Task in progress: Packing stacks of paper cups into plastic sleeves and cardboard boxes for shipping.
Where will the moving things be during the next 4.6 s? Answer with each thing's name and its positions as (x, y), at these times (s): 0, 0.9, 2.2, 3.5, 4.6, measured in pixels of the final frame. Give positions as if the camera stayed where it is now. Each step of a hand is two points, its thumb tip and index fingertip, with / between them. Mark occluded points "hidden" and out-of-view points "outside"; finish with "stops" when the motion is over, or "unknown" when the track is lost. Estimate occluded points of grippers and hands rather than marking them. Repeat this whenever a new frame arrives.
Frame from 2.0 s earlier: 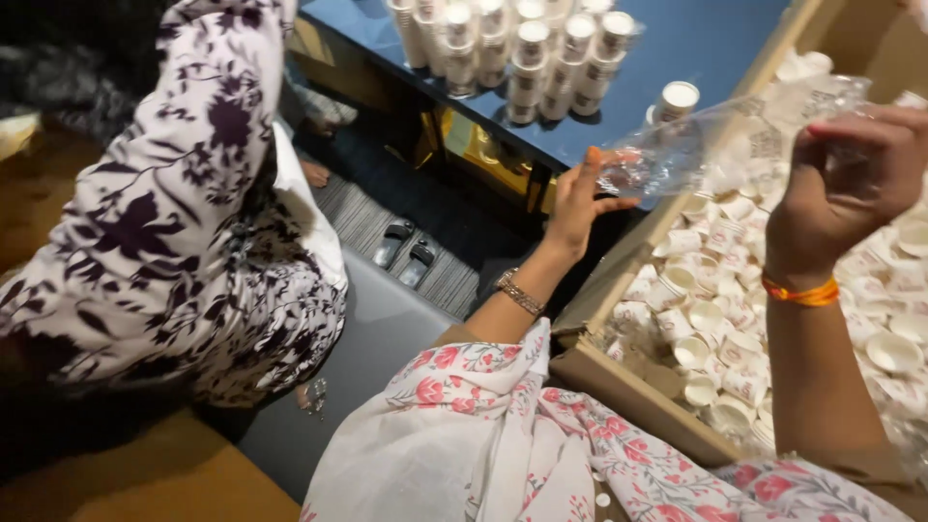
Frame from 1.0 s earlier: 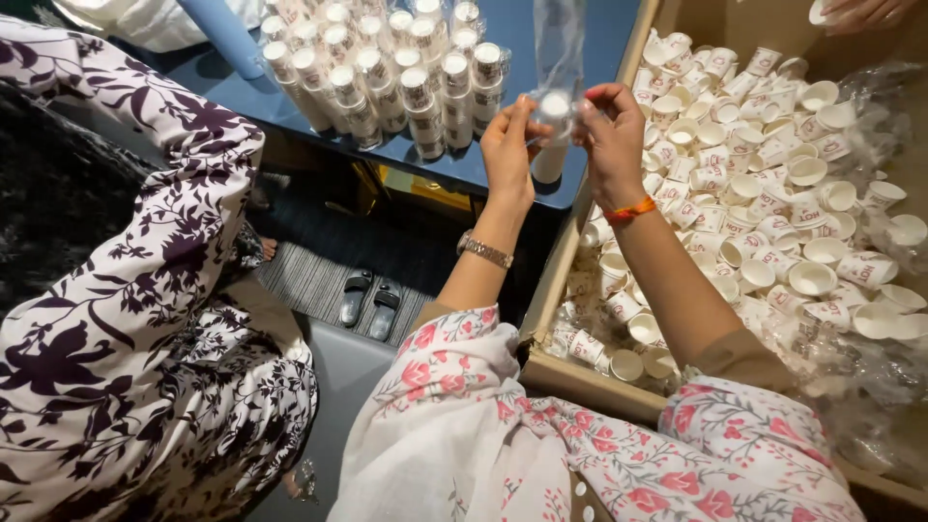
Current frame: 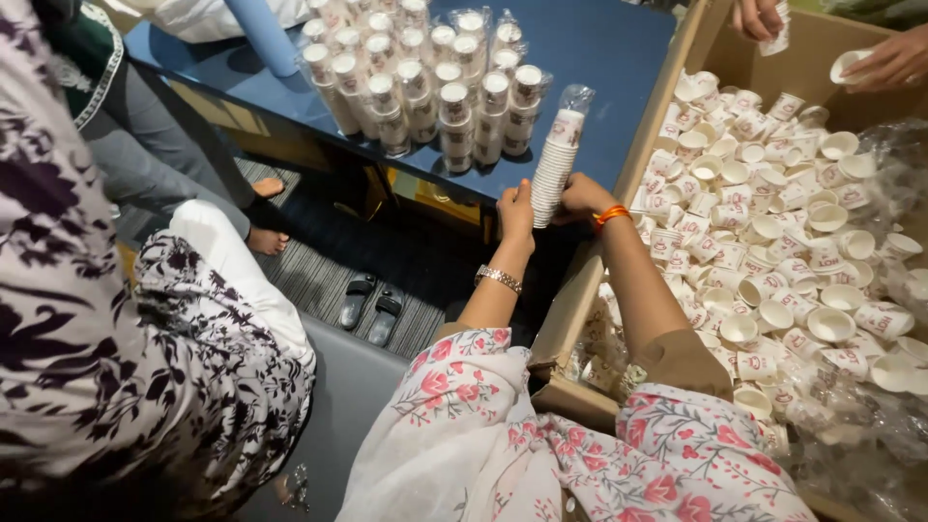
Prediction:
clear plastic sleeve: (560, 151) (608, 139) (575, 250) hidden hidden
stack of white paper cups: (557, 164) (600, 148) (575, 250) hidden hidden
bunch of sleeved cup stacks: (423, 84) (423, 84) (423, 84) (407, 28) (402, 53)
left hand: (526, 178)/(531, 192) (535, 158)/(534, 168) (534, 190)/(526, 198) (472, 121)/(397, 103) (476, 123)/(390, 120)
right hand: (549, 196)/(546, 194) (569, 172)/(568, 159) (542, 198)/(543, 191) (474, 123)/(533, 69) (471, 124)/(529, 91)

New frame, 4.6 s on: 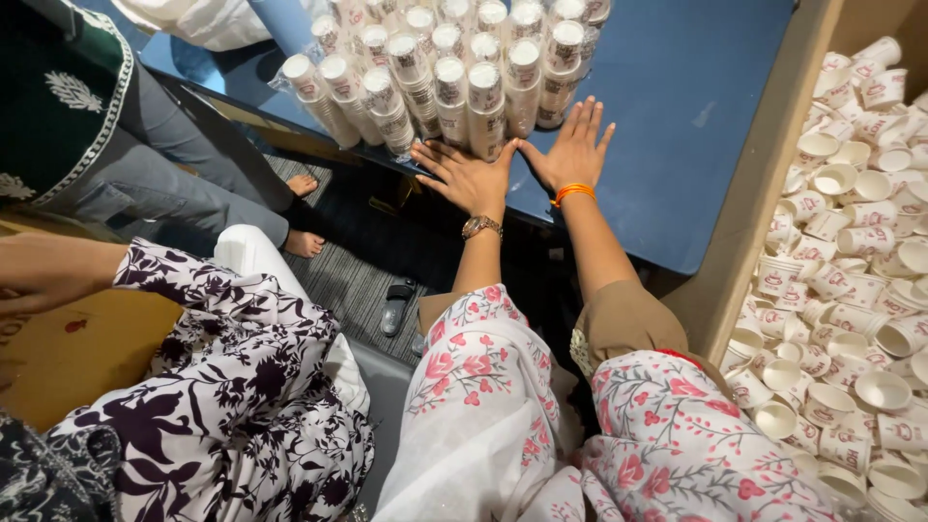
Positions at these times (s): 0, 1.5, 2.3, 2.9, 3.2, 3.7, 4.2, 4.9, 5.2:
bunch of sleeved cup stacks: (442, 73) (503, 119) stops
stack of white paper cups: hidden hidden (825, 336) (890, 363) (886, 361) (861, 333) (846, 321) (861, 345) (858, 326)
white paper cup with red print: hidden hidden hidden hidden hidden hidden hidden (888, 353) outside
left hand: (521, 139)/(423, 138) (753, 411)/(750, 386) (818, 368)/(826, 320) (906, 398)/(915, 339) (905, 391)/(899, 336) (899, 356)/(863, 310) (869, 347)/(827, 305) (844, 366)/(863, 318) (864, 358)/(841, 310)
right hand: (515, 139)/(584, 99) (813, 418)/(815, 379) (867, 370)/(886, 328) (886, 357)/(876, 354) (911, 343)/(924, 343) outside (852, 385)/(852, 343) (847, 371)/(879, 329) (911, 349)/(916, 309)

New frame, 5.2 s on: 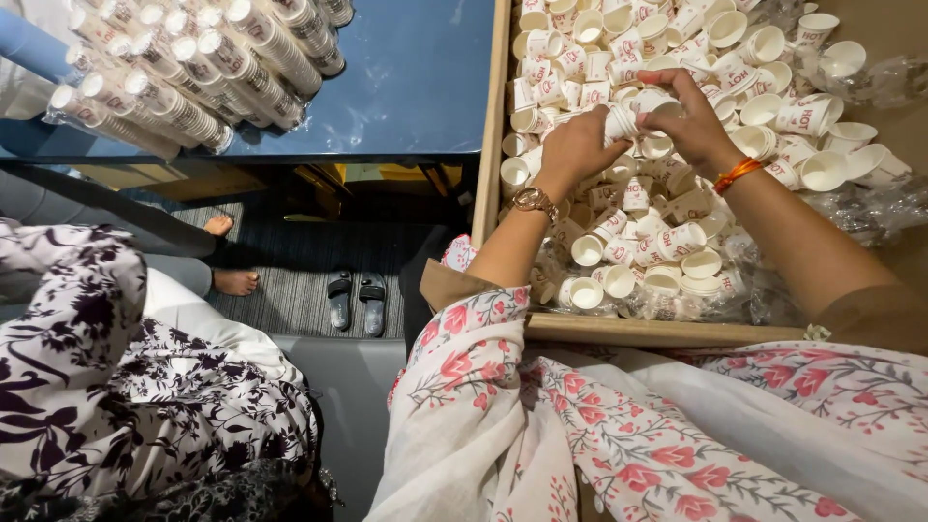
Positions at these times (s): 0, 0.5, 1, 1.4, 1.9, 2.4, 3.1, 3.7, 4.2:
stack of white paper cups: (619, 122) (626, 136) (607, 76) (602, 86) (628, 114) (618, 112) (608, 118) (598, 121) (597, 120)
white paper cup with red print: (654, 106) (647, 140) hidden hidden hidden hidden hidden hidden hidden
white paper cup with red print: hidden hidden hidden (650, 115) (678, 114) (628, 100) hidden hidden hidden
left hand: (631, 146)/(606, 115) (653, 164)/(643, 106) (628, 83)/(594, 73) (630, 83)/(599, 62) (651, 128)/(631, 85) (636, 131)/(614, 79) (623, 130)/(593, 101) (613, 134)/(585, 107) (611, 134)/(586, 102)
right hand: (642, 120)/(640, 86) (659, 101)/(638, 108) (617, 212)/(632, 199) (637, 131)/(639, 112) (669, 83)/(663, 89) (637, 98)/(623, 76) (602, 151)/(602, 144) (590, 217)/(585, 178) (580, 242)/(586, 243)

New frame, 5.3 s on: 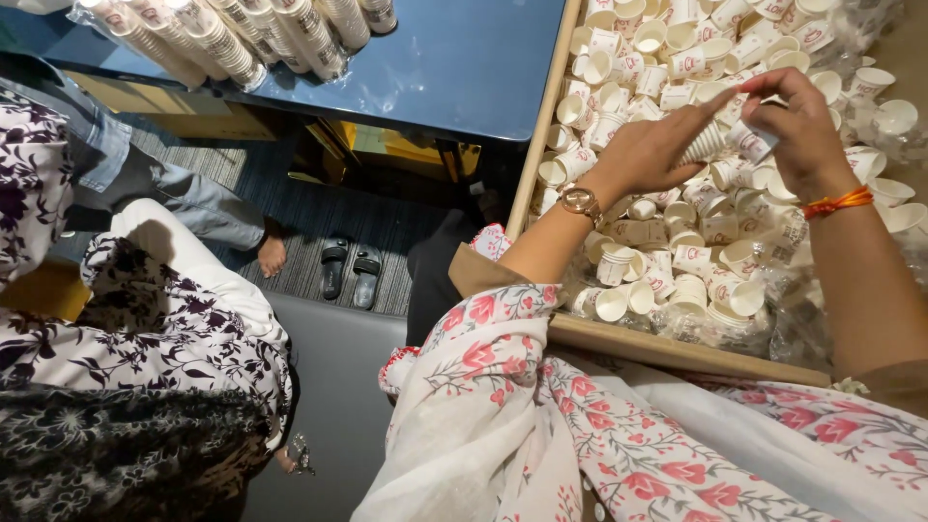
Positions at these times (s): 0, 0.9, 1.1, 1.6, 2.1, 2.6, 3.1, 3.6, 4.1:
stack of white paper cups: (702, 141) (700, 141) (700, 139) (698, 145) (702, 109) (701, 147) (695, 122) (714, 111) (726, 154)
handful of nested paper cups: hidden hidden hidden hidden (729, 161) (775, 96) (790, 85) (787, 68) (770, 153)
left hand: (702, 169)/(728, 90) (689, 162)/(717, 106) (688, 160)/(718, 105) (685, 168)/(716, 109) (702, 137)/(712, 67) (702, 169)/(731, 100) (710, 141)/(715, 71) (721, 140)/(715, 71) (690, 181)/(756, 129)
right hand: (744, 115)/(738, 96) (610, 249)/(609, 213) (629, 263)/(617, 220) (633, 255)/(623, 240) (741, 177)/(732, 137) (784, 126)/(802, 81) (808, 121)/(818, 73) (751, 130)/(772, 59) (770, 140)/(754, 146)

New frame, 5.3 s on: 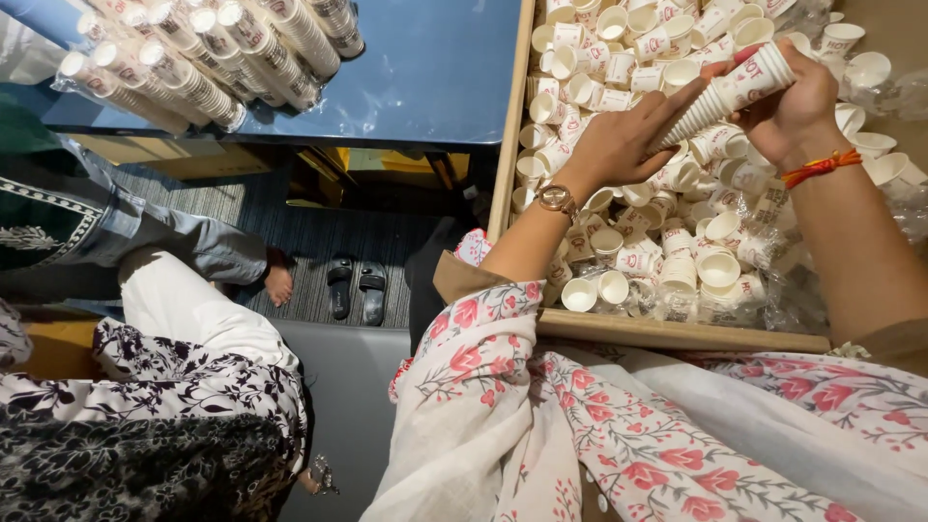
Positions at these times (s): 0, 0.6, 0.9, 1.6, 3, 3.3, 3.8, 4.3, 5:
stack of white paper cups: (721, 97) (696, 84) (525, 60) (401, 54) (417, 46) stops
clear plastic sleeve: hidden hidden hidden (718, 190) (546, 129) (519, 126) (536, 87) outside (547, 13)
left hand: (674, 151)/(695, 78) (695, 124)/(683, 50) (523, 33)/(520, 10) (432, 77)/(430, 56) (534, 86)/(514, 44) (458, 62)/(458, 47) (455, 57)/(472, 69) (404, 29)/(396, 14) outside/(448, 15)
right hand: (787, 39)/(749, 56) (772, 40)/(704, 59) (724, 154)/(737, 114) (759, 206)/(734, 188) (522, 63)/(532, 48) (512, 72)/(500, 63) (481, 33)/(480, 36) outside outside

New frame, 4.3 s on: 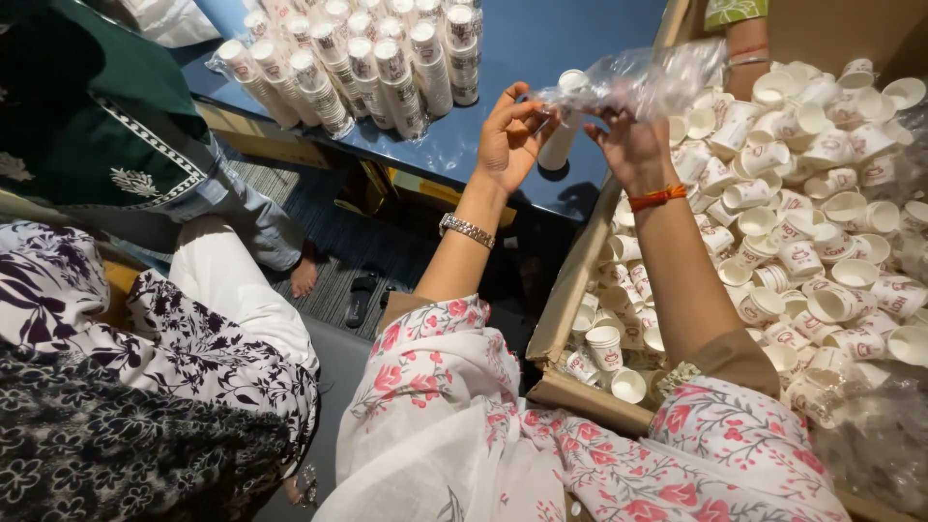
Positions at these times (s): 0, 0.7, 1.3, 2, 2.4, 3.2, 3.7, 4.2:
stack of white paper cups: (563, 123) (563, 123) (563, 123) (542, 136) (544, 213) (549, 237) (530, 218) (534, 225)
clear plastic sleeve: (638, 83) (659, 124) (570, 96) (552, 118) (542, 211) (552, 233) (534, 219) (537, 225)
left hand: (532, 102)/(528, 88) (571, 83)/(570, 100) (543, 128)/(541, 142) (519, 130)/(522, 139) (501, 139)/(505, 147) (521, 177)/(525, 180) (487, 158)/(478, 164) (506, 155)/(507, 173)
right hand: (619, 90)/(607, 96) (593, 82)/(596, 77) (579, 133)/(581, 127) (556, 133)/(551, 125) (540, 138)/(536, 142) (519, 152)/(517, 155) (496, 175)/(508, 159) (515, 149)/(513, 166)

